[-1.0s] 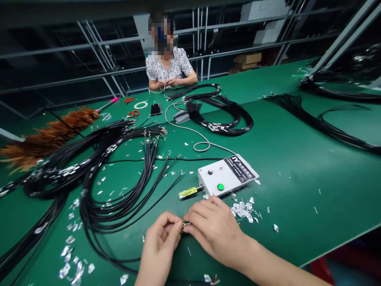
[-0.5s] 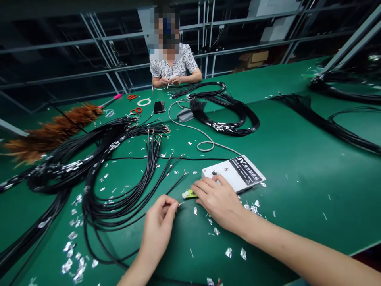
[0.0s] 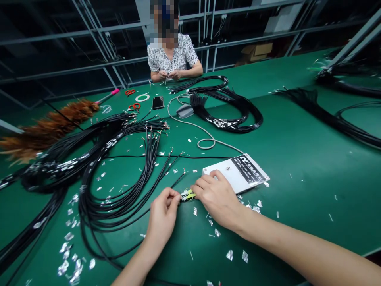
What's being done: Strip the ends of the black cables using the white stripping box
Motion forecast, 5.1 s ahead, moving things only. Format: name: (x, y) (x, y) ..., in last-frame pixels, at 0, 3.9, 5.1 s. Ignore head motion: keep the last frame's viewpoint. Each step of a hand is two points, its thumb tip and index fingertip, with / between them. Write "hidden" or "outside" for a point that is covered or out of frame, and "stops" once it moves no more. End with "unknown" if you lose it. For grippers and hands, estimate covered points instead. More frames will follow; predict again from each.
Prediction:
left hand: (181, 194)/(179, 202) (193, 236)/(193, 240) (189, 226)/(185, 225)
right hand: (197, 186)/(197, 193) (189, 229)/(191, 236) (191, 227)/(195, 239)

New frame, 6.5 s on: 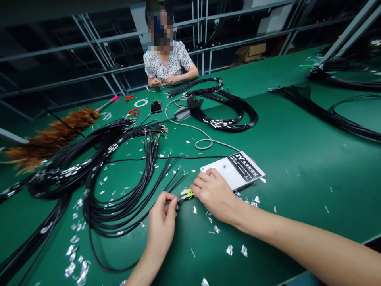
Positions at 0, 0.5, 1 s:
right hand: (193, 187)/(197, 193) (194, 187)/(196, 191) (235, 191)/(227, 194)

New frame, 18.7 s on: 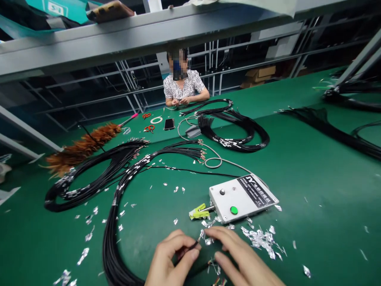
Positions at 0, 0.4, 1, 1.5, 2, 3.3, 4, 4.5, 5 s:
thin black cable: (113, 230) (115, 226) (117, 219) (120, 219) stops
left hand: (197, 250)/(199, 254) (192, 236)/(199, 241) (201, 242)/(202, 244) (198, 241)/(201, 246) (199, 244)/(205, 249) (199, 244)/(196, 240) (201, 248)/(198, 244) (205, 256)/(212, 256) (197, 250)/(198, 237)
right hand: (215, 261)/(206, 238) (203, 258)/(197, 260) (203, 218)/(201, 230) (205, 236)/(201, 233) (207, 231)/(207, 240) (210, 252)/(198, 241) (200, 238)/(204, 240) (214, 261)/(211, 264) (203, 249)/(208, 256)

